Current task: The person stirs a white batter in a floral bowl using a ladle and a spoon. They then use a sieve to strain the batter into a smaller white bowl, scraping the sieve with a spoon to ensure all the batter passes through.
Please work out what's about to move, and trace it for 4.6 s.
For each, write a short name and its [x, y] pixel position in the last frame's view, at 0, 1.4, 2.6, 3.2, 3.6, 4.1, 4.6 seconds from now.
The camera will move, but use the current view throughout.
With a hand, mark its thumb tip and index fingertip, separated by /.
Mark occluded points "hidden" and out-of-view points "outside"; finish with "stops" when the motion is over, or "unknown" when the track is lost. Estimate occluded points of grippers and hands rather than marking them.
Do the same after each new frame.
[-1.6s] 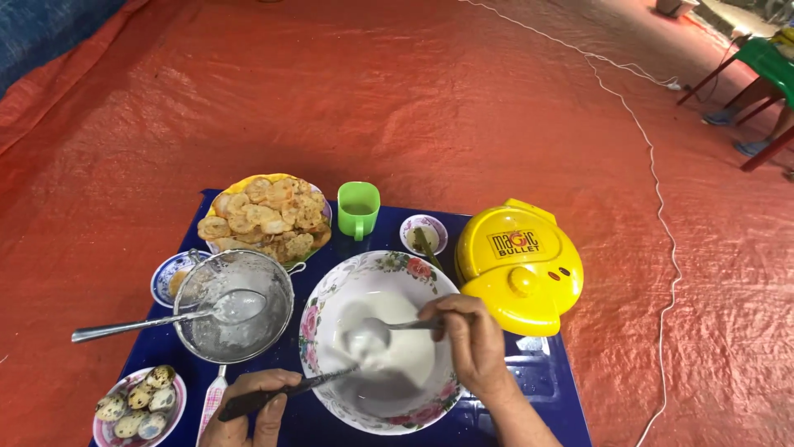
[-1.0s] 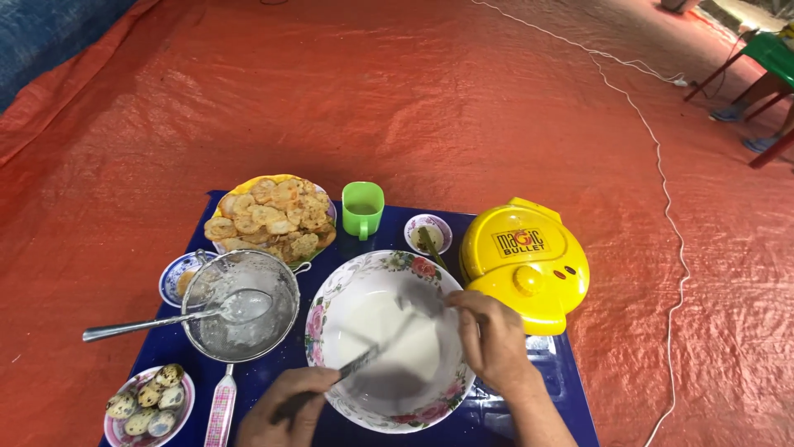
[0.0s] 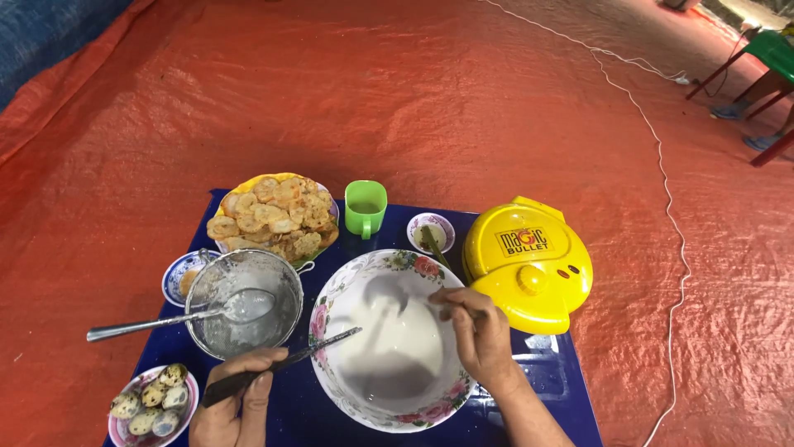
metal ladle: [422, 299] [431, 303] [439, 303] [448, 319] [441, 321] [453, 367] [444, 321]
pair of black chopsticks: [283, 363] [269, 391] [305, 345] [276, 351] [291, 339] [288, 362] [310, 351]
left hand: [261, 373]/[269, 367] [239, 408]/[243, 399] [300, 370]/[309, 360] [253, 371]/[258, 362] [282, 353]/[287, 345] [285, 373]/[293, 355] [296, 364]/[312, 350]
right hand: [458, 311]/[452, 298] [474, 293]/[466, 289] [471, 327]/[453, 325] [501, 343]/[498, 332] [502, 353]/[497, 339] [513, 361]/[500, 353] [489, 373]/[485, 362]

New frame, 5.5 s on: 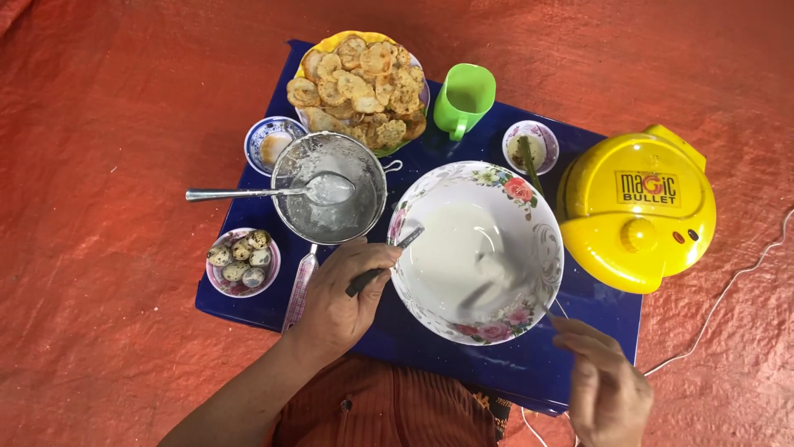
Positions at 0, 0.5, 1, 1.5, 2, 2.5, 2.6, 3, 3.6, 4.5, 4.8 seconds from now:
metal ladle: [548, 298] [511, 258] [544, 277] [532, 262] [515, 302] [500, 256] [492, 284] [532, 290] [547, 272] [490, 281] [529, 260]
pair of black chopsticks: [386, 260] [361, 280] [403, 259] [398, 265] [382, 269] [373, 278] [361, 277] [381, 273] [372, 266] [365, 246] [405, 248]
left hand: [386, 275]/[390, 260] [351, 299]/[358, 290] [414, 280]/[412, 267] [399, 284]/[405, 272] [385, 285]/[389, 272] [369, 296]/[373, 289] [351, 293]/[360, 288] [379, 289]/[384, 280] [361, 281]/[372, 270] [355, 262]/[364, 254] [413, 263]/[419, 252]
right hand: [583, 356]/[568, 342] [582, 296]/[568, 281] [576, 343]/[569, 322] [560, 317]/[555, 301] [540, 334]/[554, 317] [506, 291]/[517, 289] [513, 318]/[520, 305] [546, 321]/[544, 302] [595, 313]/[620, 310] [513, 315]/[517, 309] [538, 290]/[535, 292]

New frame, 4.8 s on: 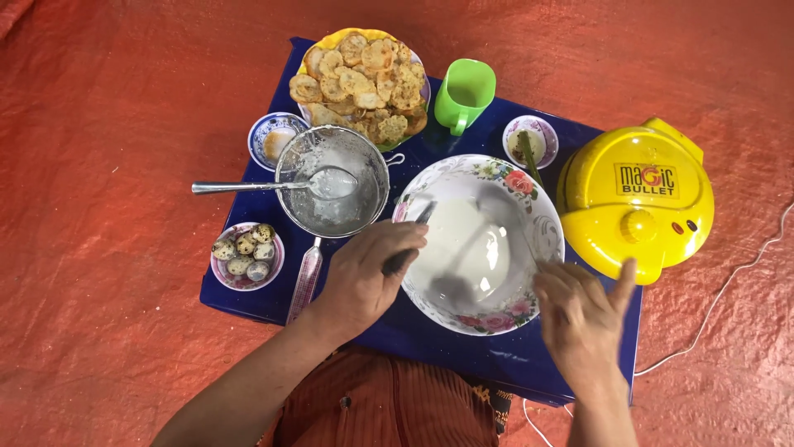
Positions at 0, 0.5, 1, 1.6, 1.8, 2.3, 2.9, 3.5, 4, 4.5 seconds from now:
metal ladle: [531, 251] [510, 272] [577, 274] [531, 289] [529, 296] [516, 304] [516, 304] [516, 304] [516, 304] [526, 292]
pair of black chopsticks: [409, 240] [386, 264] [419, 256] [405, 287] [423, 275] [433, 273] [433, 273] [433, 273] [433, 273] [430, 259]
left hand: [419, 252]/[424, 241] [395, 275]/[399, 264] [422, 274]/[433, 257] [401, 326]/[407, 310] [404, 337]/[408, 312] [395, 348]/[388, 313] [377, 341]/[373, 310] [387, 343]/[380, 310] [391, 338]/[379, 298] [411, 312]/[407, 277]
right hand: [541, 280]/[537, 281] [547, 283]/[553, 274] [604, 340]/[596, 319] [566, 332]/[581, 329] [553, 343]/[586, 324] [538, 349]/[576, 324] [546, 356]/[572, 325] [551, 354]/[572, 326] [542, 353]/[566, 327] [554, 347]/[568, 334]

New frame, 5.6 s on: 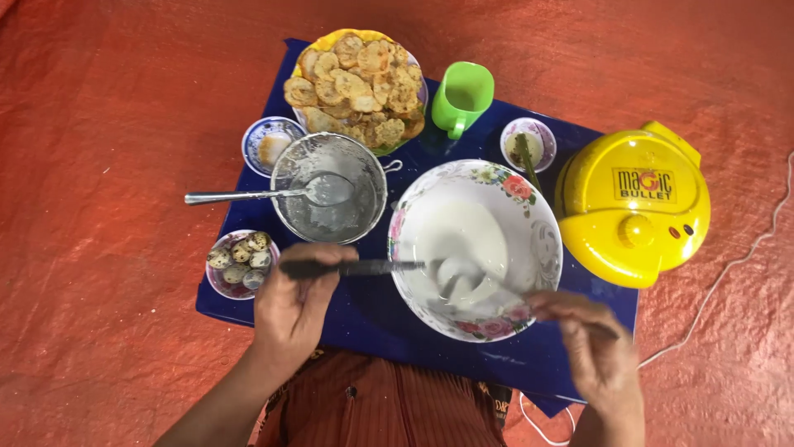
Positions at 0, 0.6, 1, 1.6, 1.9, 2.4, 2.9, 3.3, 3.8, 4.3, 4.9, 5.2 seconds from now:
metal ladle: [515, 293] [541, 265] [516, 280] [558, 280] [507, 257] [528, 266] [512, 272] [532, 275] [508, 251] [542, 309] [532, 269] [524, 262]
pair of black chopsticks: [354, 267] [433, 239] [368, 250] [437, 239] [405, 240] [429, 244] [373, 248] [444, 249] [383, 227] [432, 262] [415, 245] [427, 251]
left hand: [329, 272]/[333, 260] [429, 242]/[429, 233] [362, 244]/[359, 232] [431, 252]/[437, 231] [405, 256]/[414, 234] [429, 256]/[438, 236] [367, 246]/[375, 235] [442, 262]/[452, 250] [381, 235]/[380, 215] [430, 266]/[438, 253] [403, 251]/[411, 242] [430, 264]/[440, 254]
right hand: [568, 324]/[553, 312] [578, 302]/[560, 295] [580, 271]/[565, 265] [594, 350]/[592, 334] [525, 301]/[520, 287] [549, 306]/[541, 292] [573, 273]/[569, 259] [548, 318]/[549, 308] [530, 295]/[525, 282] [592, 334]/[583, 319] [560, 331]/[561, 311] [537, 296]/[536, 283]

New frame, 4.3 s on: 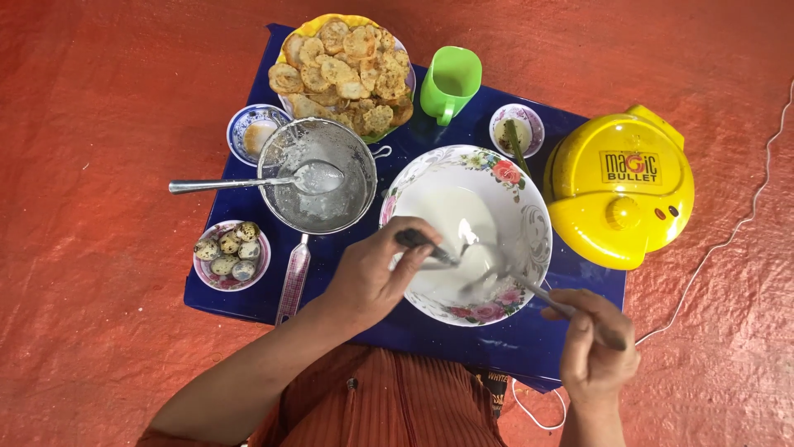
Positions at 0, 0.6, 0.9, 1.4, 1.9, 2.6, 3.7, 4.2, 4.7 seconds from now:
metal ladle: [536, 292] [526, 252] [517, 246] [509, 235] [526, 291] [515, 249] [503, 266] [521, 247] [502, 232]
pair of black chopsticks: [427, 247] [408, 231] [421, 238] [400, 225] [385, 253] [419, 234] [361, 240] [417, 247] [409, 224]
left hand: [425, 250]/[433, 237] [398, 234]/[405, 225] [425, 248]/[434, 238] [397, 232]/[404, 220] [376, 250]/[382, 233] [423, 243]/[432, 233] [360, 238]/[365, 226] [415, 257]/[422, 248] [410, 235]/[417, 222]
right hand: [585, 314]/[576, 300] [555, 311]/[554, 291] [531, 278]/[530, 265] [523, 275]/[519, 261] [584, 289]/[581, 278] [526, 286]/[523, 272] [569, 261]/[563, 249] [538, 287]/[539, 271] [518, 279]/[514, 259]

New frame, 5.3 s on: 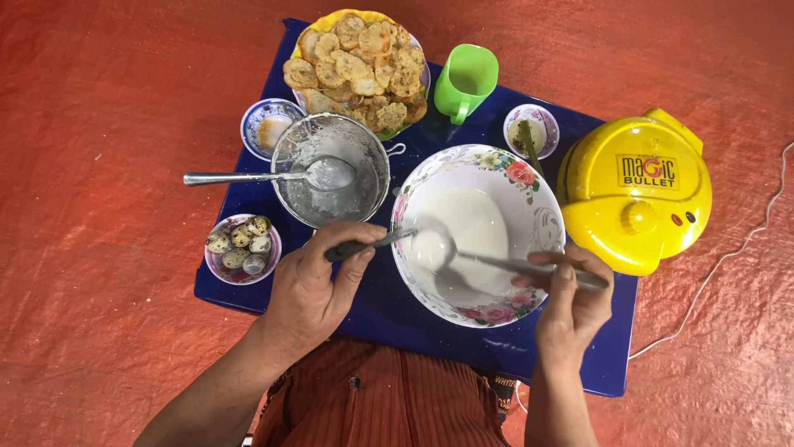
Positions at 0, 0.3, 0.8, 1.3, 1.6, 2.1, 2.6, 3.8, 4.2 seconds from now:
metal ladle: [506, 264] [530, 255] [513, 264] [535, 296] [517, 254] [519, 250] hidden [541, 259] [503, 269]
pair of black chopsticks: [371, 242] [396, 231] [401, 243] [381, 270] [372, 245] [387, 235] [377, 272] [450, 260] [381, 254]
left hand: [369, 255]/[368, 235] [388, 246]/[396, 228] [396, 252]/[403, 232] [371, 269]/[380, 254] [366, 259]/[373, 241] [382, 249]/[385, 232] [368, 272]/[375, 260] [451, 267]/[457, 253] [383, 264]/[388, 246]
right hand: [565, 268]/[568, 257] [582, 316]/[576, 296] [557, 304]/[552, 285] [594, 309]/[592, 289] [578, 290]/[562, 271] [553, 294]/[539, 270] unknown

